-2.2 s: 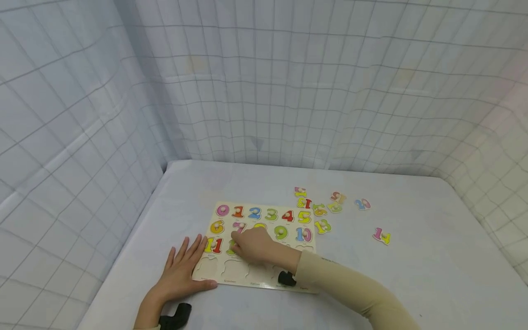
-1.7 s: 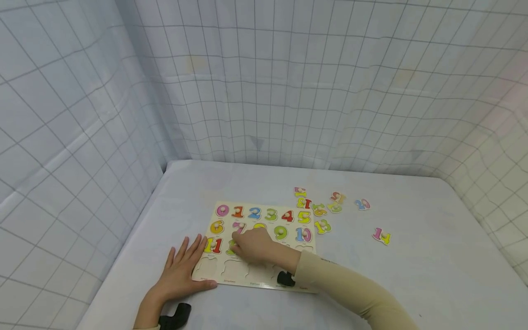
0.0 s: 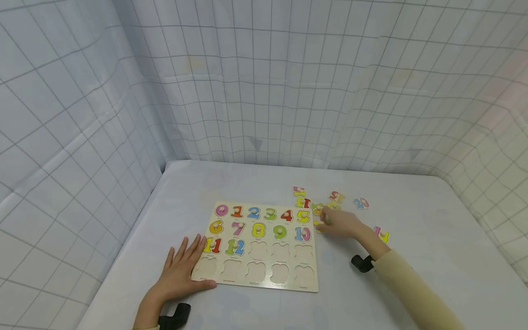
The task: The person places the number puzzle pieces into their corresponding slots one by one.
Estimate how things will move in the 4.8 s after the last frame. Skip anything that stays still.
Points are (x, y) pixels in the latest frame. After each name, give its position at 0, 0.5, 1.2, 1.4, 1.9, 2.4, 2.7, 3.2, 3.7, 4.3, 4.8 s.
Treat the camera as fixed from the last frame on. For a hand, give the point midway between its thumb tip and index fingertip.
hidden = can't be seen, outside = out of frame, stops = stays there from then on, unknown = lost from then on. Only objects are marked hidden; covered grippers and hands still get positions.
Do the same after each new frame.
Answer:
yellow and green number 13 piece: (319, 225) (320, 228) (298, 235) (278, 244) (257, 249) stops
right hand: (310, 224) (314, 227) (294, 236) (275, 244) (253, 250) (250, 249) (250, 250) (253, 252) (314, 228) (374, 235) (371, 234)

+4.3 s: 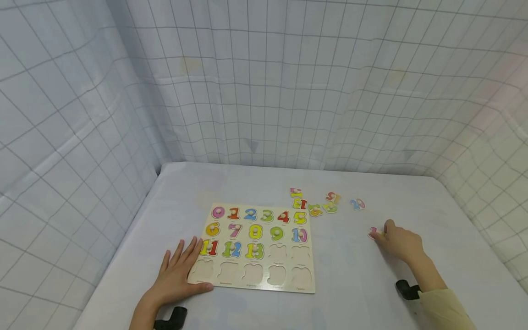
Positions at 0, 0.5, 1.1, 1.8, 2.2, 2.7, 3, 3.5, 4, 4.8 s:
pink and yellow number 14 piece: (375, 233) (374, 234) (314, 235) (277, 248) (275, 252) stops
right hand: (370, 235) (368, 235) (307, 238) (270, 249) (269, 251) (268, 253) (268, 253) (279, 236) (322, 195) (329, 196)

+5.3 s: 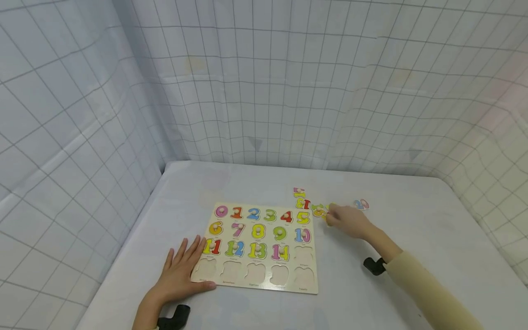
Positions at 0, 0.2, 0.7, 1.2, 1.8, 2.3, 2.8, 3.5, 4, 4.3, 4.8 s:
orange and red number 15 piece: (329, 217) (315, 234) (301, 252) stops
green and orange number 16 piece: (318, 211) (318, 211) (318, 211) (318, 211) (318, 211) (318, 211) (317, 211) (294, 208) (227, 269) (206, 271) (198, 270)
right hand: (321, 219) (310, 233) (298, 254) (295, 256) (295, 257) (309, 213) (310, 211) (287, 211) (224, 267) (201, 271) (188, 264)

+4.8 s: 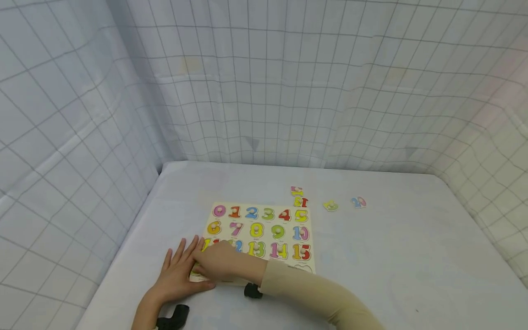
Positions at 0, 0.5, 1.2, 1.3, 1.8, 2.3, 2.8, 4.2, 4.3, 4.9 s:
yellow and pink number 17 piece: (296, 191) (296, 191) (296, 191) (296, 191) (296, 191) (298, 190) (299, 188) (233, 275) (231, 274) (227, 270)
right hand: (187, 264) (191, 265) (198, 271) (201, 271) (256, 200) (286, 191) (291, 187) (228, 273) (226, 272) (220, 269)

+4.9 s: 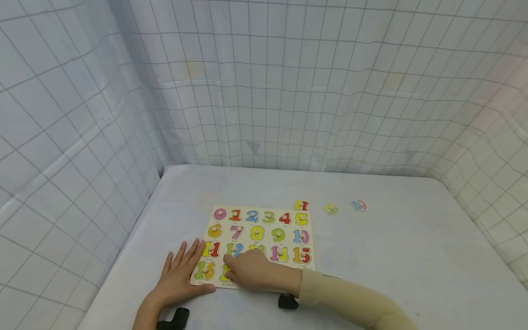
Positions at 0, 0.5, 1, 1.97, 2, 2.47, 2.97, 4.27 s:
red and yellow number 18 piece: (301, 205) (301, 205) (301, 205) (301, 205) (301, 205) (304, 204) (310, 207) (251, 275)
right hand: (220, 271) (220, 272) (247, 229) (288, 205) (289, 205) (295, 206) (304, 205) (246, 275)

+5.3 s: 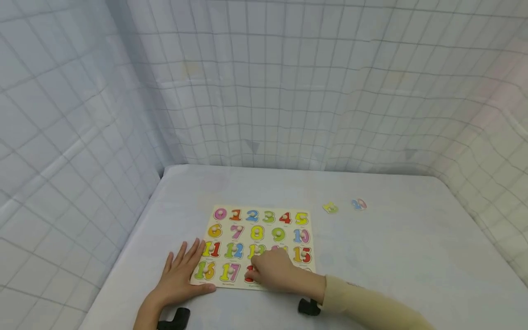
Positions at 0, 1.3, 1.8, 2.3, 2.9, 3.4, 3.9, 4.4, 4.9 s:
green and yellow number 19 piece: (330, 207) hidden (330, 209) (316, 212) (283, 266) (276, 274) stops
right hand: (245, 275) (322, 202) (323, 207) (309, 215) (278, 267) (270, 276) (270, 276) (274, 274) (337, 199)

